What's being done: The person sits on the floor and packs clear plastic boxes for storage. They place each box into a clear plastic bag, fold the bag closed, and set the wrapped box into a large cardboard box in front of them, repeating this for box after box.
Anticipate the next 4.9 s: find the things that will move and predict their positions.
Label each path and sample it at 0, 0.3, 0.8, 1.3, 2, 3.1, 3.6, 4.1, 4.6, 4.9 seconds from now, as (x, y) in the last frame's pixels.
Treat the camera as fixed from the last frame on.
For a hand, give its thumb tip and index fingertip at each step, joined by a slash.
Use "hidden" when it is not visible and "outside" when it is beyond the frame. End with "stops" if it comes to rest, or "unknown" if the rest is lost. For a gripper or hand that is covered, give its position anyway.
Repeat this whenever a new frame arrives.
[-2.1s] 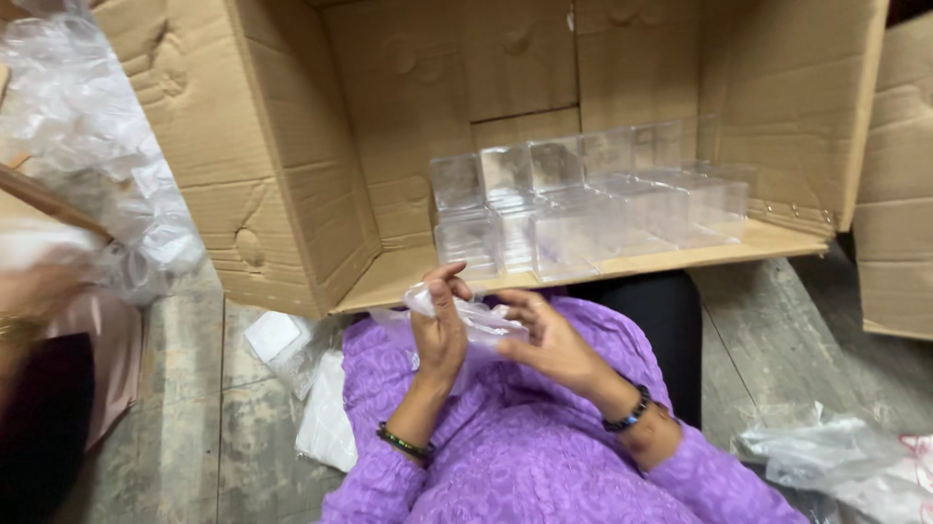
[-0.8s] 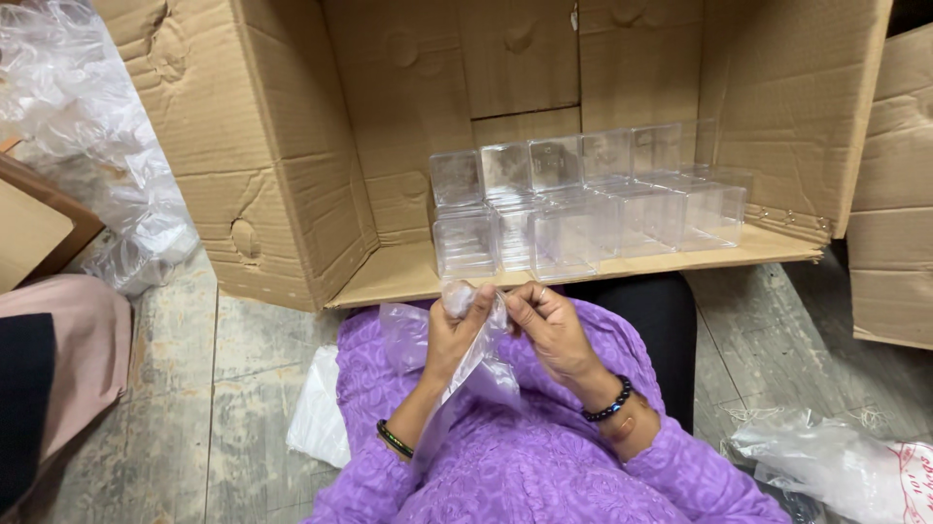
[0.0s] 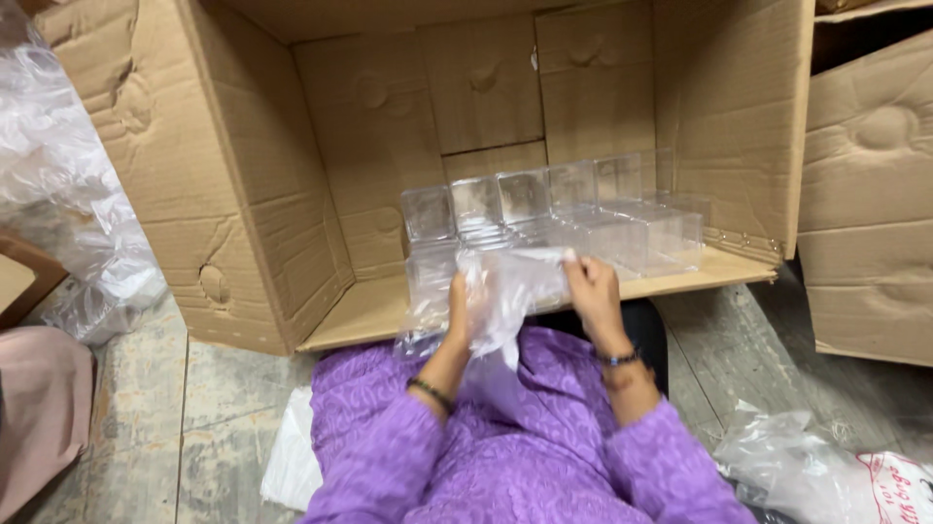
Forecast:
bunch of clear plastic bags: (474, 349) (456, 396) (349, 472) (257, 456) (248, 342) (336, 264) (356, 378) (396, 416) (400, 408) (410, 411)
clear plastic bag: (510, 291) (487, 327) (361, 423) (234, 392) hidden hidden (244, 384) stops
clear plastic box: (532, 274) (499, 313) (365, 420) (232, 393) hidden hidden (238, 384) stops
clear plastic box: hidden hidden hidden hidden hidden (390, 198) (426, 301) stops
clear plastic box: hidden hidden hidden hidden hidden (456, 187) (488, 291) (495, 287) stops
clear plastic box: hidden hidden hidden hidden hidden (529, 175) (556, 280) stops
clear plastic box: hidden hidden hidden hidden hidden (605, 166) (622, 270) stops
clear plastic box: hidden hidden hidden hidden hidden (665, 158) (685, 259) stops
left hand: (486, 262)/(493, 261) (468, 309)/(482, 308) (339, 419)/(347, 403) (253, 382)/(234, 387) (284, 275)/(280, 272) (382, 217)/(352, 235) (410, 312)/(374, 333) (367, 328)/(404, 313) (372, 331)/(399, 323) (419, 354)/(414, 346)
right hand: (568, 257)/(567, 275) (544, 309)/(533, 301) (436, 388)/(437, 384) (615, 402)/(635, 392) (704, 224)/(717, 223) (655, 196)/(670, 136) (673, 285)/(680, 226) (506, 394)/(500, 333) (424, 391)/(426, 359) (459, 357)/(451, 346)

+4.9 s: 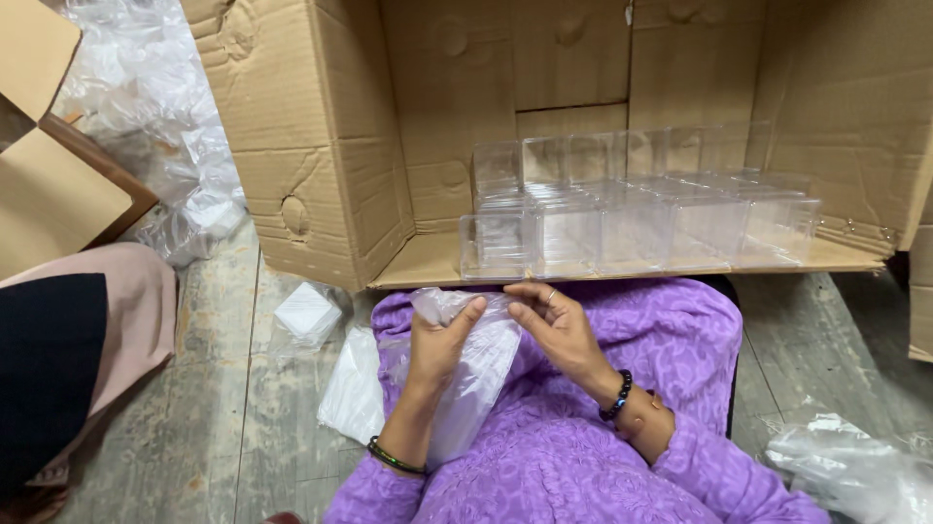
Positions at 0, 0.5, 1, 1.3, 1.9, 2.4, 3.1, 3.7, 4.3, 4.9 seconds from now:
bunch of clear plastic bags: (466, 357) (473, 359) (409, 363) (443, 302) (407, 430) (418, 482) (349, 364) (449, 318) (480, 325) (479, 329)
clear plastic bag: hidden (493, 350) (470, 370) (476, 262) (377, 301) (455, 383) (295, 313) stops
clear plastic bag: hidden hidden hidden hidden hidden hidden hidden hidden (503, 336) (523, 323)
clear plastic box: (493, 246) (493, 246) (493, 246) (487, 251) (407, 327) (453, 383) (292, 305) stops
left hand: (480, 303)/(475, 296) (494, 300)/(490, 315) (435, 310)/(444, 315) (463, 232)/(468, 228) (383, 333)/(389, 325) (422, 375)/(461, 373) (339, 301)/(345, 302) (455, 278)/(466, 279) (493, 295)/(494, 291) (496, 276)/(505, 266)
right hand: (518, 311)/(511, 300) (520, 302)/(515, 310) (535, 303)/(532, 293) (521, 226)/(526, 230) (454, 315)/(452, 319) (431, 326)/(434, 325) (463, 324)/(464, 309) (489, 312)/(489, 289) (526, 298)/(522, 300) (596, 273)/(593, 263)

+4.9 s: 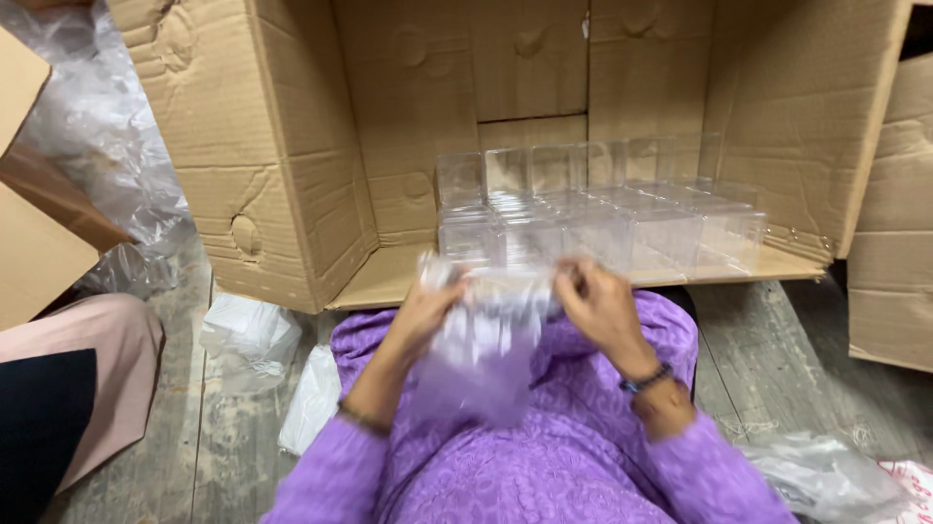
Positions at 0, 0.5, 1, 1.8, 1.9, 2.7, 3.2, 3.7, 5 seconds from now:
bunch of clear plastic bags: (445, 342) (479, 362) (471, 329) (345, 434) (362, 433) (389, 475) (400, 429) (421, 406) (395, 402)
clear plastic bag: (488, 335) (477, 315) (482, 247) hidden hidden hidden hidden hidden hidden
clear plastic box: (531, 250) (531, 250) (516, 260) (429, 312) (413, 347) (396, 418) (421, 397) (448, 340) (448, 346)
left hand: (461, 288)/(470, 277) (482, 280)/(494, 284) (463, 259)/(471, 269) (365, 434)/(355, 386) (393, 392)/(371, 365) (349, 415)/(402, 395) (382, 385)/(428, 366) (431, 353)/(454, 322) (463, 385)/(447, 318)
right hand: (558, 283)/(556, 273) (543, 265)/(533, 276) (551, 239)/(554, 235) (482, 296)/(486, 286) (466, 314)/(473, 297) (426, 393)/(409, 357) (522, 308)/(538, 288) (477, 353)/(478, 310) (472, 400)/(475, 326)

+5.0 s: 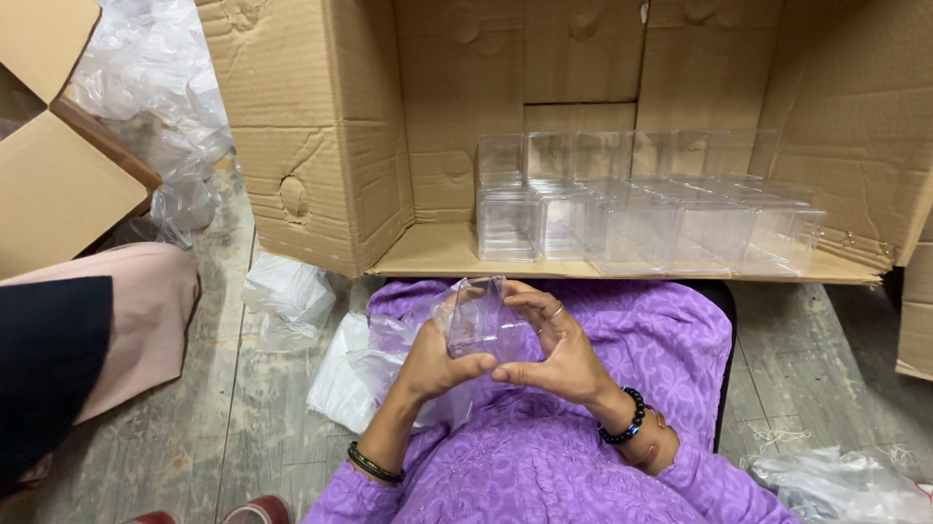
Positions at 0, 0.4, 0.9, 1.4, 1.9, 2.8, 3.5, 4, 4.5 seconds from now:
bunch of clear plastic bags: (423, 371) (435, 411) (449, 386) (461, 365) (439, 340) (414, 378) (438, 313) (399, 428) (378, 455)
clear plastic bag: hidden hidden hidden hidden (485, 367) (471, 392) (471, 271) (406, 357) (340, 355)
clear plastic box: (481, 320) (490, 347) (535, 269) (560, 236) (560, 236) (560, 236) (501, 271) (412, 346) (336, 347)
left hand: (491, 361)/(478, 296) (466, 323)/(498, 333) (469, 304)/(502, 321) (457, 275)/(502, 286) (454, 275)/(466, 265) (442, 358)/(458, 339) (459, 255)/(453, 235) (389, 334)/(398, 321) (313, 362)/(343, 368)
right hand: (499, 377)/(507, 305) (519, 397)/(504, 312) (531, 318)/(544, 256) (506, 342)/(503, 269) (528, 357)/(526, 363) (552, 353)/(543, 346) (541, 255)/(537, 266) (452, 316)/(460, 326) (434, 345)/(440, 336)

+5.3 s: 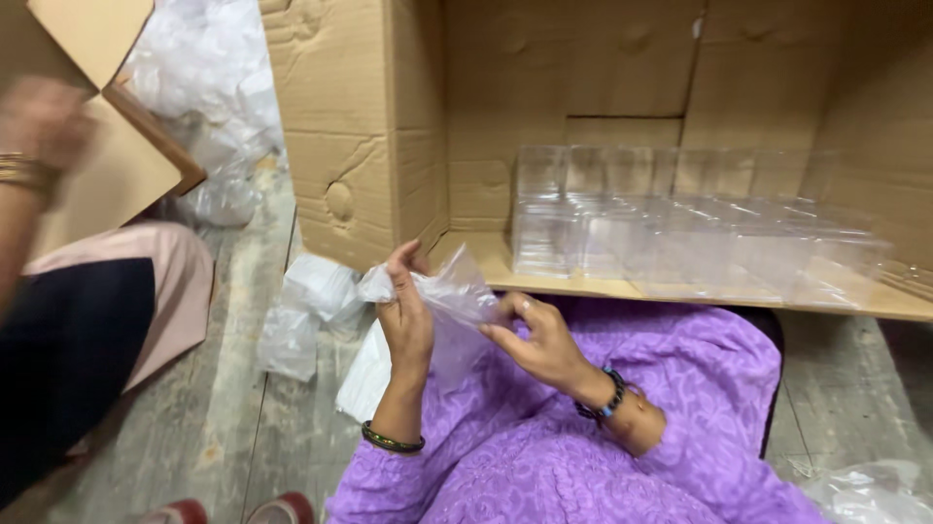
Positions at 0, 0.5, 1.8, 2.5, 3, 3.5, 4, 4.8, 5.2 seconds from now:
bunch of clear plastic bags: (437, 313) (503, 313) (534, 378) (606, 326) (554, 343) (475, 435) (322, 381) (580, 273) (487, 257)
clear plastic bag: (466, 298) (546, 348) (590, 402) (668, 269) (628, 297) (541, 358) (305, 315) (322, 330) (322, 330)
clear plastic box: (668, 263) (668, 263) (668, 263) (670, 261) (638, 300) (550, 353) (304, 316) (331, 313) (331, 313)
clear plastic box: (751, 268) (751, 268) (751, 268) (751, 268) (751, 268) (751, 268) (751, 268) (721, 264) (589, 254)
clear plastic box: (835, 272) (835, 272) (835, 272) (835, 272) (835, 272) (835, 272) (835, 272) (799, 270) (662, 257)
left hand: (400, 264)/(423, 246) (523, 301)/(516, 279) (548, 344)/(564, 363) (607, 236)/(607, 253) (578, 267)/(590, 260) (486, 371)/(497, 369) (328, 305)/(312, 317) (678, 259)/(651, 259) (551, 254)/(529, 256)
right hand: (481, 335)/(486, 318) (555, 297)/(555, 281) (613, 334)/(612, 342) (692, 257)/(694, 249) (672, 299)/(652, 292) (530, 324)/(531, 324) (771, 300)/(781, 301) (786, 271)/(828, 240) (649, 254)/(681, 219)

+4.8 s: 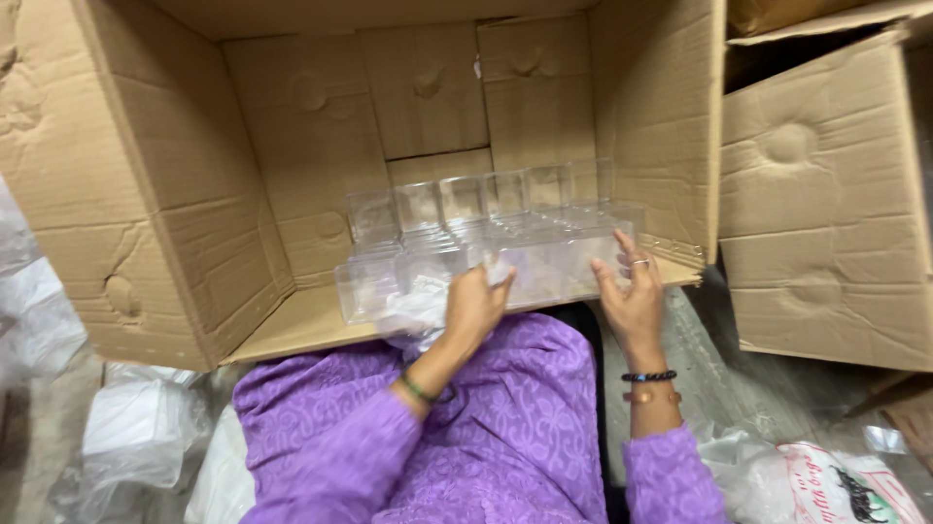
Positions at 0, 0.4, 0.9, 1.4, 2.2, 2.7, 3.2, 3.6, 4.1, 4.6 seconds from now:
bunch of clear plastic bags: (430, 306) (332, 312) (377, 349) (392, 378) (399, 393) (342, 389) (368, 360) (370, 404) outside outside
clear plastic bag: hidden hidden hidden (406, 402) (410, 404) (386, 428) (398, 358) (382, 345) (322, 433) (116, 442)
clear plastic box: (536, 272) (423, 289) (428, 285) (428, 285) (428, 285) (428, 285) (432, 283) (412, 346) (330, 424) (130, 425)
clear plastic box: (595, 263) (483, 278) (492, 275) stops
left hand: (510, 273)/(491, 278) (395, 294)/(378, 300) (348, 310)/(373, 291) (405, 339)/(405, 323) (409, 344)/(417, 364) (366, 348)/(374, 340) (398, 295)/(411, 303) (384, 330)/(394, 324) (294, 433)/(328, 425) (128, 419)/(89, 436)
right hand: (591, 265)/(613, 233) (478, 275)/(496, 239) (411, 359)/(417, 333) (434, 343)/(425, 327) (446, 334)/(436, 353) (471, 335)/(471, 321) (465, 282)/(468, 294) (456, 314)/(457, 323) (357, 390)/(366, 390) (372, 384)/(377, 369)

